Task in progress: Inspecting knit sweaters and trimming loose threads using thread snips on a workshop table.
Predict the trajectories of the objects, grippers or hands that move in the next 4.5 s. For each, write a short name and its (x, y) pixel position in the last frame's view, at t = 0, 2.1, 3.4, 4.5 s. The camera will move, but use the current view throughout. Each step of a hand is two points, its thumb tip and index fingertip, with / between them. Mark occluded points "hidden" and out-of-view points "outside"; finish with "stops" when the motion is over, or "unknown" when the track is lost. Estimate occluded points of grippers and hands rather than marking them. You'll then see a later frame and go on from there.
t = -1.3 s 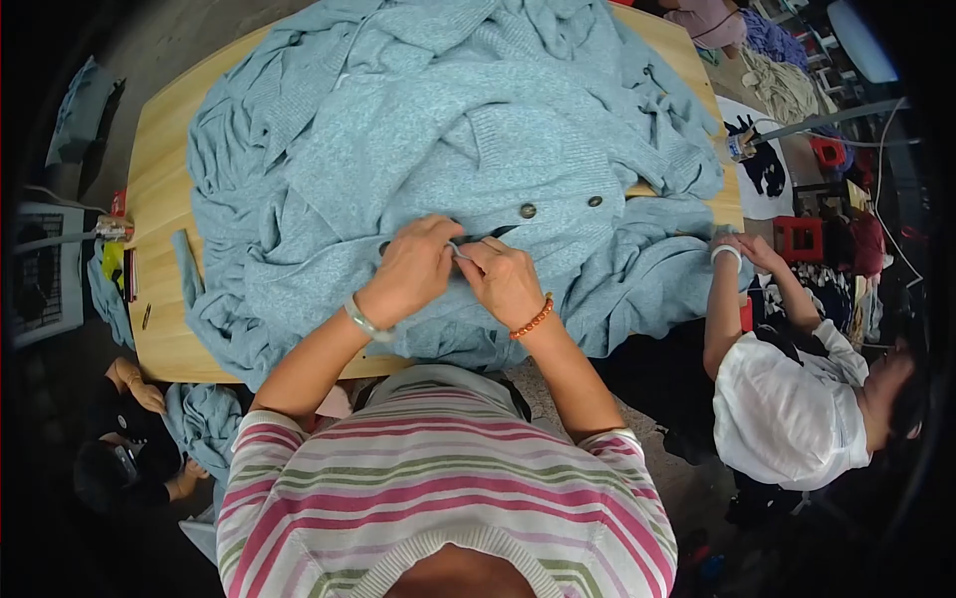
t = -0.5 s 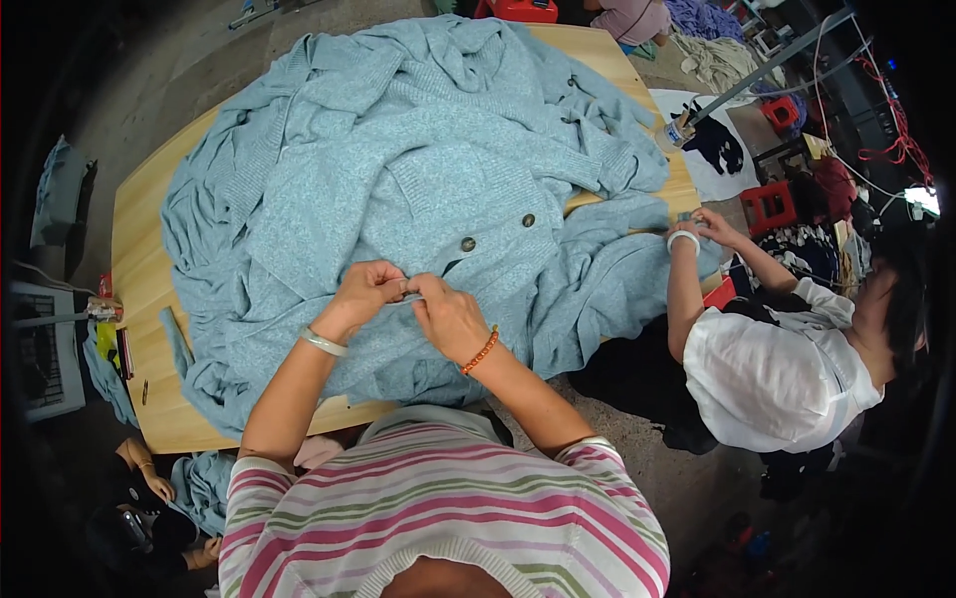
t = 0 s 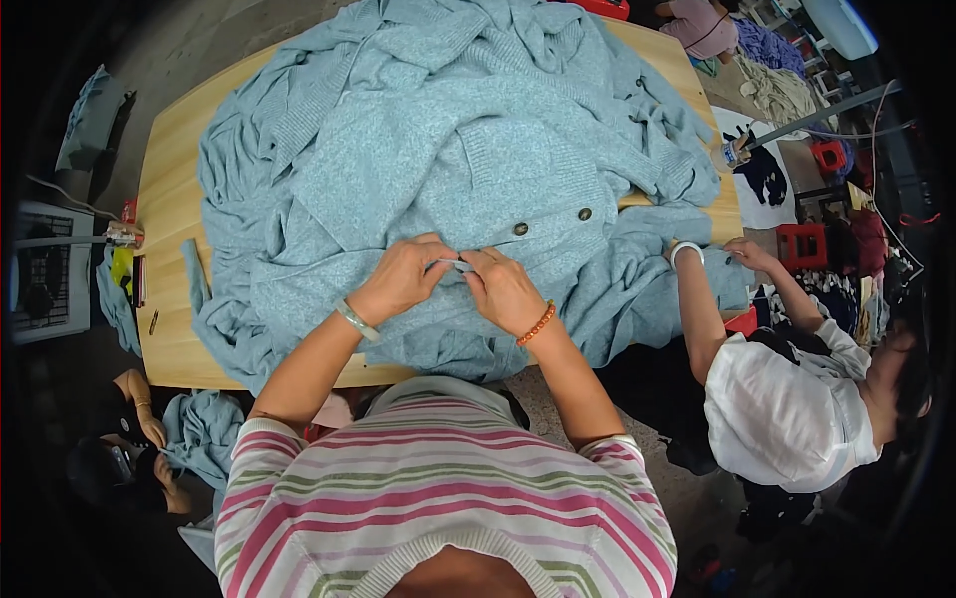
light blue knit cardigan: (441, 217) (426, 208) (429, 205) (415, 202)
left hand: (446, 266)/(453, 254) (496, 254)/(502, 247) (544, 242)/(544, 235) (564, 253)/(557, 257)
right hand: (472, 274)/(466, 255) (524, 267)/(515, 250) (562, 272)/(563, 268) (571, 267)/(571, 250)

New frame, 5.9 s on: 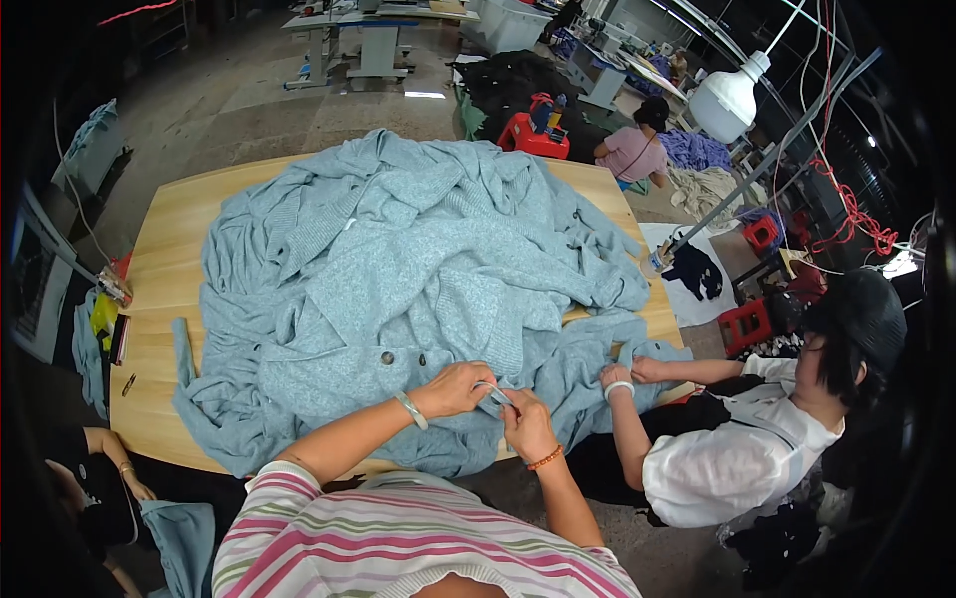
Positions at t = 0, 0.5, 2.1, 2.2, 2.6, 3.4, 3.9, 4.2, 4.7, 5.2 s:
light blue knit cardigan: (411, 321) (418, 352) outside outside hidden hidden hidden hidden hidden hidden
light blue knit cardigan: hidden hidden hidden hidden (414, 272) (357, 304) (373, 291) (311, 289) (396, 333) (338, 361)
left hand: (489, 389)/(489, 386) (438, 407)/(466, 374) (332, 293)/(329, 262) (317, 295)/(305, 261) (346, 341)/(345, 334) (269, 409)/(224, 378) (244, 341)/(238, 328) (116, 281)/(116, 257) (455, 384)/(473, 355) (466, 459)/(477, 441)
right hand: (510, 405)/(504, 392) (568, 439)/(567, 443) outside (478, 593)/(475, 595) (525, 457)/(528, 448) (470, 251)/(466, 237) (536, 257)/(532, 245) (590, 275)/(586, 254) (630, 270)/(634, 257) (305, 334)/(305, 290)

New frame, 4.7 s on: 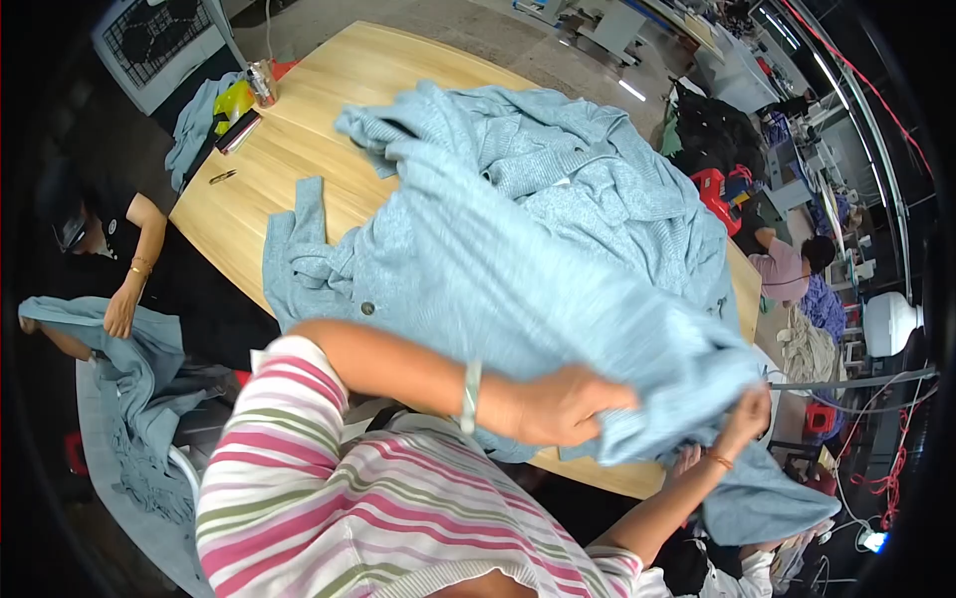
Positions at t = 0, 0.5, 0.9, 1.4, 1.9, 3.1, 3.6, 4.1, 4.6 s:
light blue knit cardigan: (538, 306) (468, 298) (494, 249) (660, 287) (686, 316) (736, 327) (527, 291) (543, 289) (530, 302)
left hand: (596, 412)/(631, 400) (529, 460)/(548, 451) (450, 326)/(456, 304) (489, 175)/(496, 131) (521, 121)/(536, 73) (729, 41)/(748, 49) (401, 251)/(408, 238) (498, 425)/(508, 407) (351, 255)/(346, 263)
right hand: (743, 388)/(751, 379) (449, 250)/(472, 208) (571, 172)/(573, 140) (847, 395)/(862, 383) (779, 301)/(784, 292) (759, 475)/(784, 459) (538, 401)/(552, 381) (539, 435)/(546, 419) (592, 395)/(594, 372)

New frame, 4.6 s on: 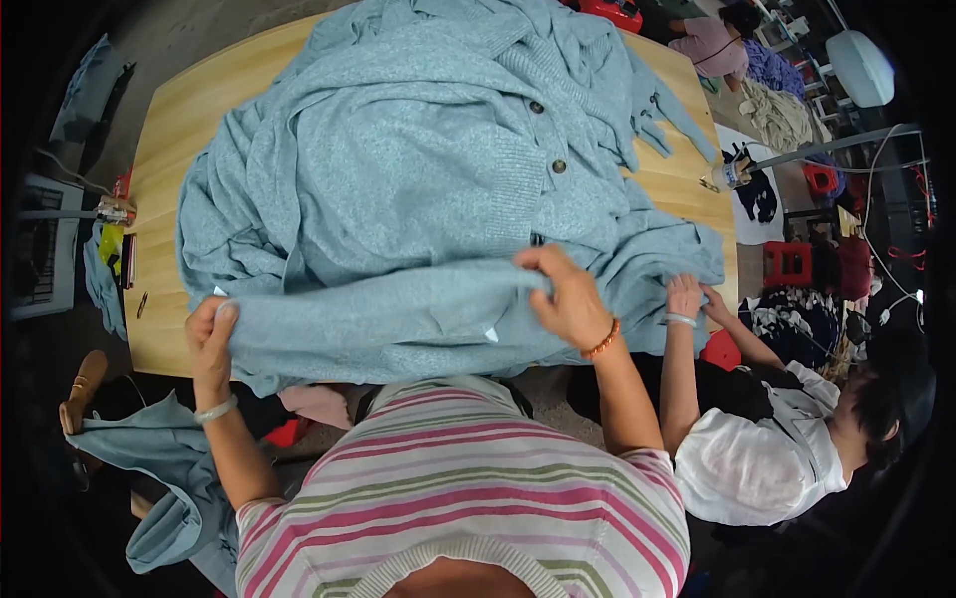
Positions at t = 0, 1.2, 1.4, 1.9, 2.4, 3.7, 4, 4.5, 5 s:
light blue knit cardigan: (418, 224) (418, 210) (415, 202) (417, 185) (388, 208) (416, 234) (418, 236) (417, 235) (403, 210)
left hand: (231, 303)/(235, 311) (284, 277)/(279, 280) (298, 199)/(292, 188) (303, 46)/(313, 52) (256, 146)/(232, 150) (248, 271)/(249, 273) (251, 273)/(251, 276) (272, 235)/(257, 209) (269, 179)/(273, 186)
right hand: (541, 284)/(527, 259) (539, 256)/(528, 256) (569, 196)/(568, 182) (602, 135)/(599, 126) (564, 166)/(547, 156) (520, 284)/(532, 263) (503, 263)/(507, 254) (523, 246)/(529, 234) (683, 183)/(680, 186)

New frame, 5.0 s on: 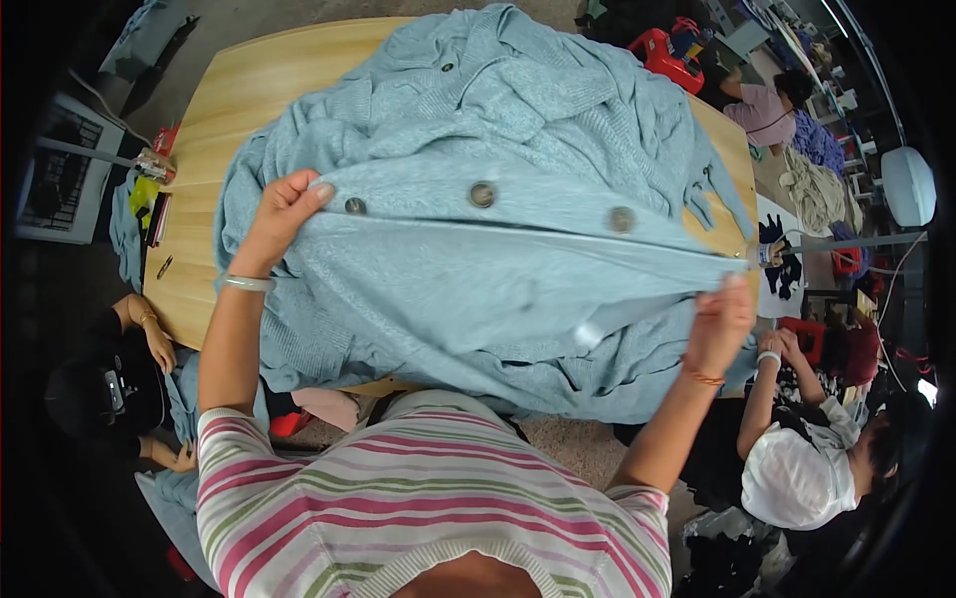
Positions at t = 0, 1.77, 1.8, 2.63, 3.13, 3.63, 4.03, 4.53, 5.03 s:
light blue knit cardigan: (463, 254) (493, 239) (493, 239) (464, 267) (453, 272) (479, 257) (490, 255) stops
left hand: (333, 193)/(335, 200) (448, 201)/(447, 184) (449, 202)/(448, 186) (454, 248)/(461, 234) (446, 247)/(453, 240) (444, 222)/(455, 205) (491, 233)/(503, 203) (484, 245)/(489, 234) (503, 203)/(507, 184)
right hand: (722, 277)/(718, 279) (467, 266)/(465, 256) (466, 265)/(465, 255) (472, 255)/(474, 232) (484, 249)/(473, 238) (541, 253)/(544, 250) (530, 228)/(530, 212) (509, 247)/(512, 242) (521, 255)/(522, 247)

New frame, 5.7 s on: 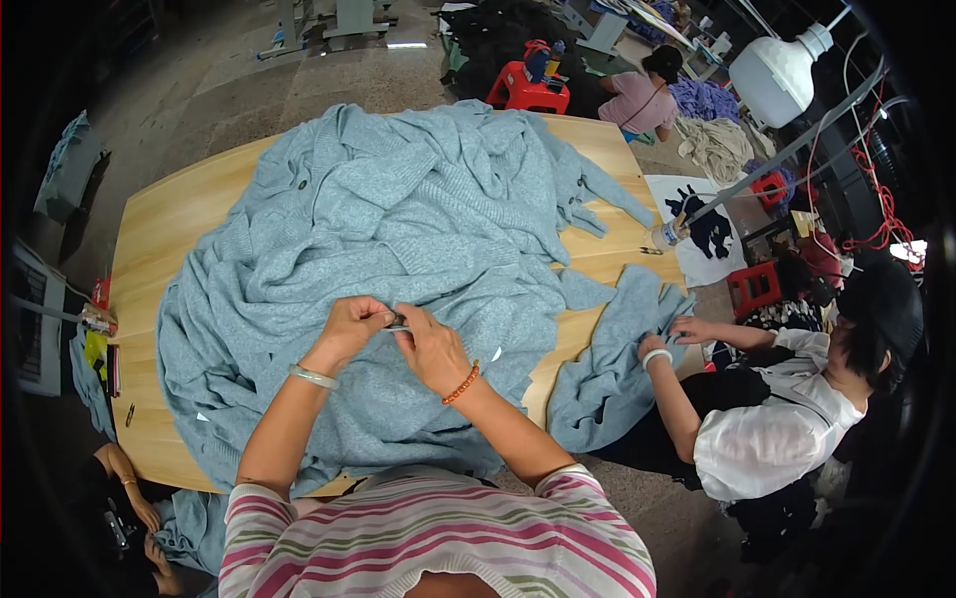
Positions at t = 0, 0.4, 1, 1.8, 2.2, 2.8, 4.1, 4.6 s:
left hand: (389, 317)/(391, 319) (385, 338)/(389, 327) (384, 328)/(388, 323) (431, 329)/(440, 314) (434, 284)/(436, 273) (447, 332)/(452, 312) (444, 287)/(448, 277) (475, 294)/(474, 292)
right hand: (398, 333)/(401, 312) (411, 342)/(400, 325) (410, 337)/(408, 330) (459, 333)/(456, 326) (455, 332)/(453, 323) (461, 327)/(460, 307) (501, 319)/(506, 314) (509, 320)/(511, 313)

